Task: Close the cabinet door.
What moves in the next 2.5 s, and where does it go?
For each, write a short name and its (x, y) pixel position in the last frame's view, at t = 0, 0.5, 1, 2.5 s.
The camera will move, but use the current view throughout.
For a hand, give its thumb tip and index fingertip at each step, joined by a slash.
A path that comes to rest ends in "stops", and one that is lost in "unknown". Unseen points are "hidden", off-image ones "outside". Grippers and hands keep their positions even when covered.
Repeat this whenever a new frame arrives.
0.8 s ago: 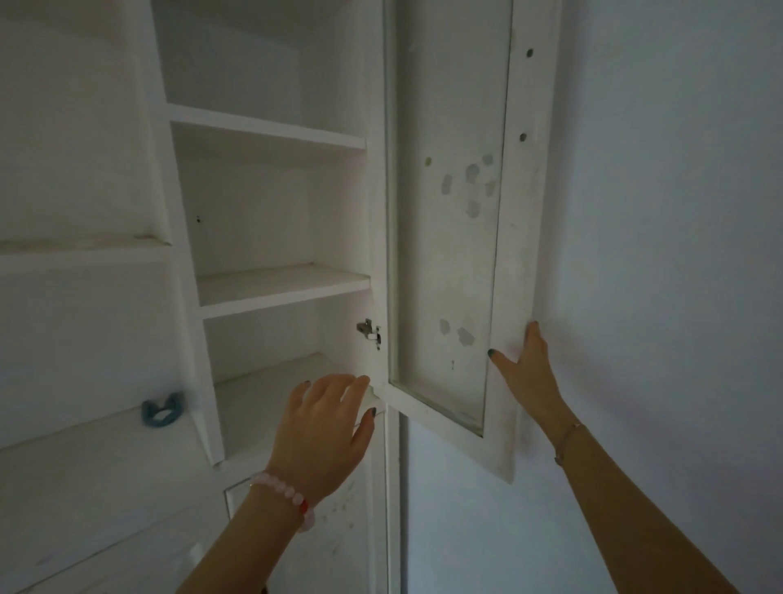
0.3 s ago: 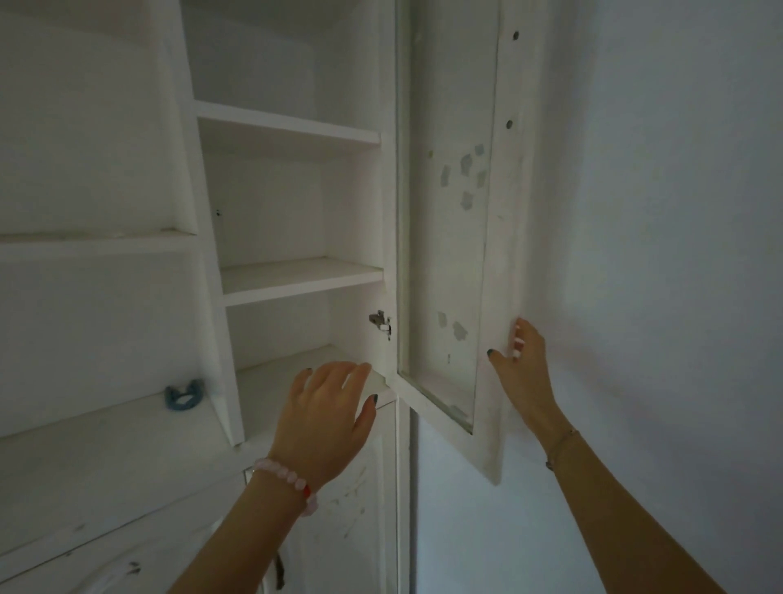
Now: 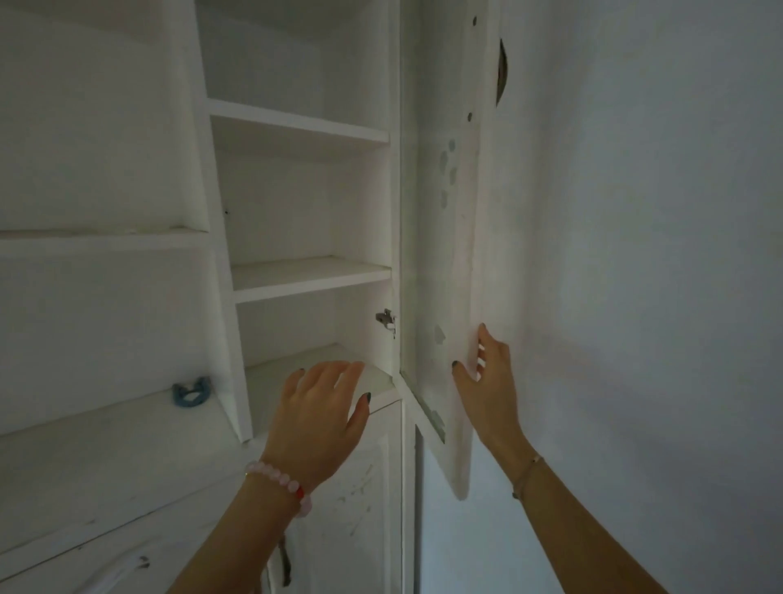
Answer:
white cabinet door with glass panel: (440, 214) (338, 216) (317, 227) (321, 229)
left hand: (361, 396)/(354, 380) (231, 409)/(225, 398) (121, 445)/(117, 435) (186, 416)/(176, 411)
right hand: (453, 360)/(480, 323) (298, 391)/(310, 340) (259, 374)/(264, 327) (255, 361)/(245, 295)

